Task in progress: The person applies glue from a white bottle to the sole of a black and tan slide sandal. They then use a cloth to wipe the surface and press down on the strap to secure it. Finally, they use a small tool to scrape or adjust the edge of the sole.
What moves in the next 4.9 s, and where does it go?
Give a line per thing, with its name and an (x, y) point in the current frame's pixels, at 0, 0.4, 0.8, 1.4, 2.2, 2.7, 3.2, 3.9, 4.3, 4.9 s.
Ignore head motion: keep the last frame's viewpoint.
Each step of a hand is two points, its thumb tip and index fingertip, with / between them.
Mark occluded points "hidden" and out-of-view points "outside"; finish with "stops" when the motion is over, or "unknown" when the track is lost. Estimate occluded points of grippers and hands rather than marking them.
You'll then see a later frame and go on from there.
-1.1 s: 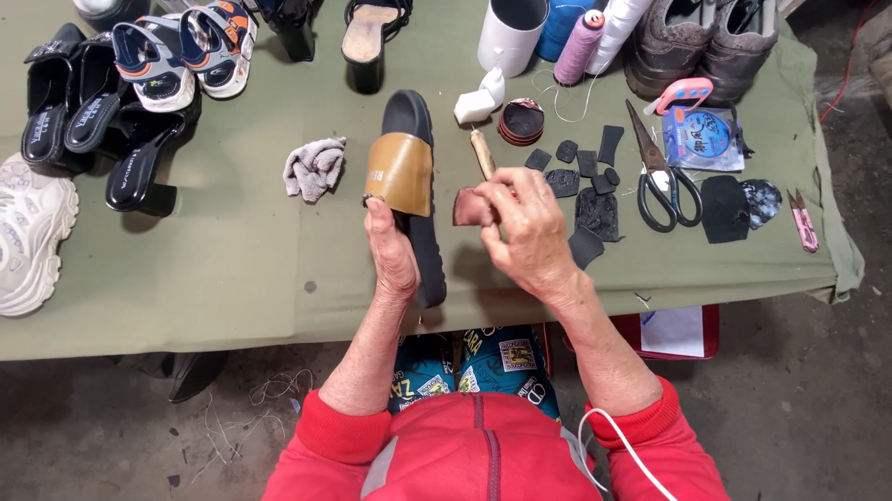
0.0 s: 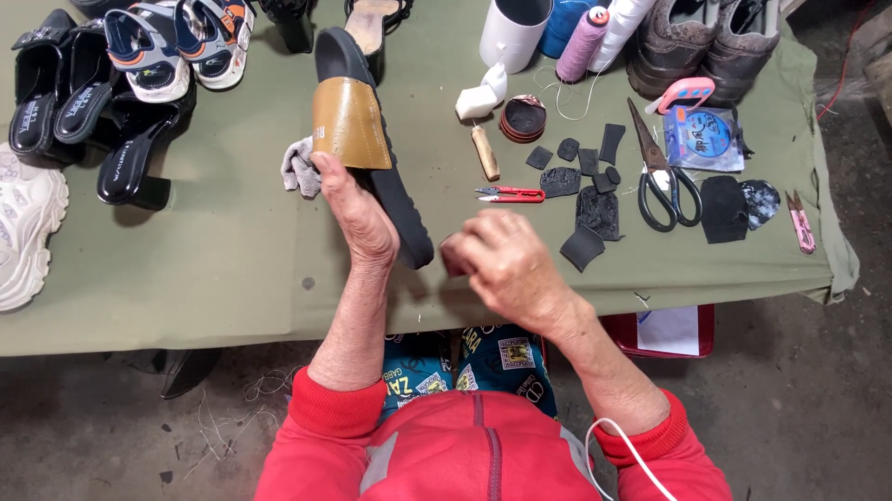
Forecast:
black slide sandal with tan strap: (365, 150) (408, 186) (420, 205) (420, 221) (403, 232) (408, 226) (386, 210) (386, 218) (385, 216) (413, 214)
small reddish-brown sandpaper piece: (454, 256) (509, 168) (502, 165) (523, 161) (523, 169) (517, 171) (507, 163) (487, 174) (499, 173) (480, 205)
left hand: (333, 171)/(314, 146) (408, 181)/(398, 232) (426, 211)/(424, 245) (454, 238)/(437, 251) (442, 235)/(433, 220) (419, 189)/(420, 188) (434, 216)/(439, 202) (440, 235)/(447, 223) (429, 227)/(439, 214) (464, 258)/(465, 257)
right hand: (469, 261)/(452, 243) (531, 187)/(522, 149) (522, 181)/(507, 146) (543, 178)/(530, 146) (534, 182)/(532, 149) (530, 184)/(525, 154) (530, 180)/(509, 143) (511, 182)/(482, 157) (522, 184)/(496, 156) (505, 209)/(474, 187)

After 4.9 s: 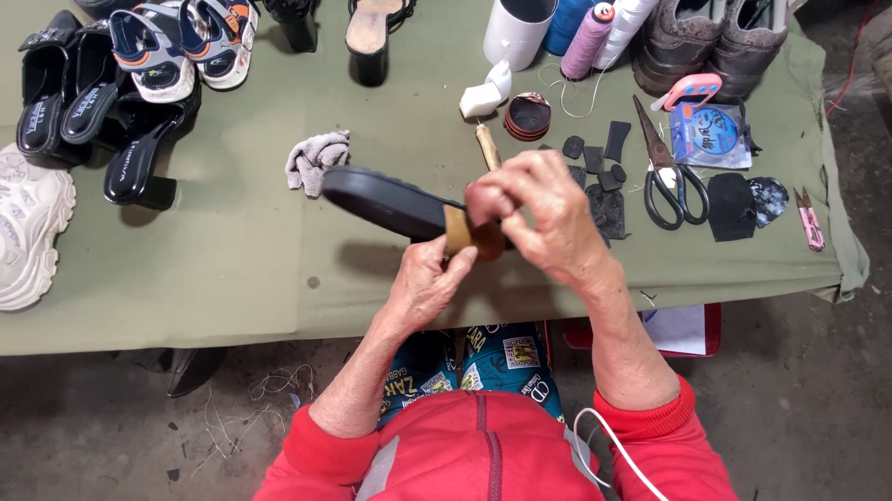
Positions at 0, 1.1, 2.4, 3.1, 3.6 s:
black slide sandal with tan strap: (418, 212) (468, 254) (462, 259) (428, 226) (349, 216)
small reddish-brown sandpaper piece: (486, 202) (500, 177) (480, 174) (481, 225) (551, 164)
left hand: (470, 255)/(471, 255) (490, 313)/(462, 323) (468, 304)/(455, 310) (446, 263)/(444, 271) (377, 231)/(384, 231)
right hand: (511, 206)/(481, 184) (531, 185)/(496, 155) (495, 178)/(478, 157) (499, 223)/(475, 206) (558, 181)/(565, 147)

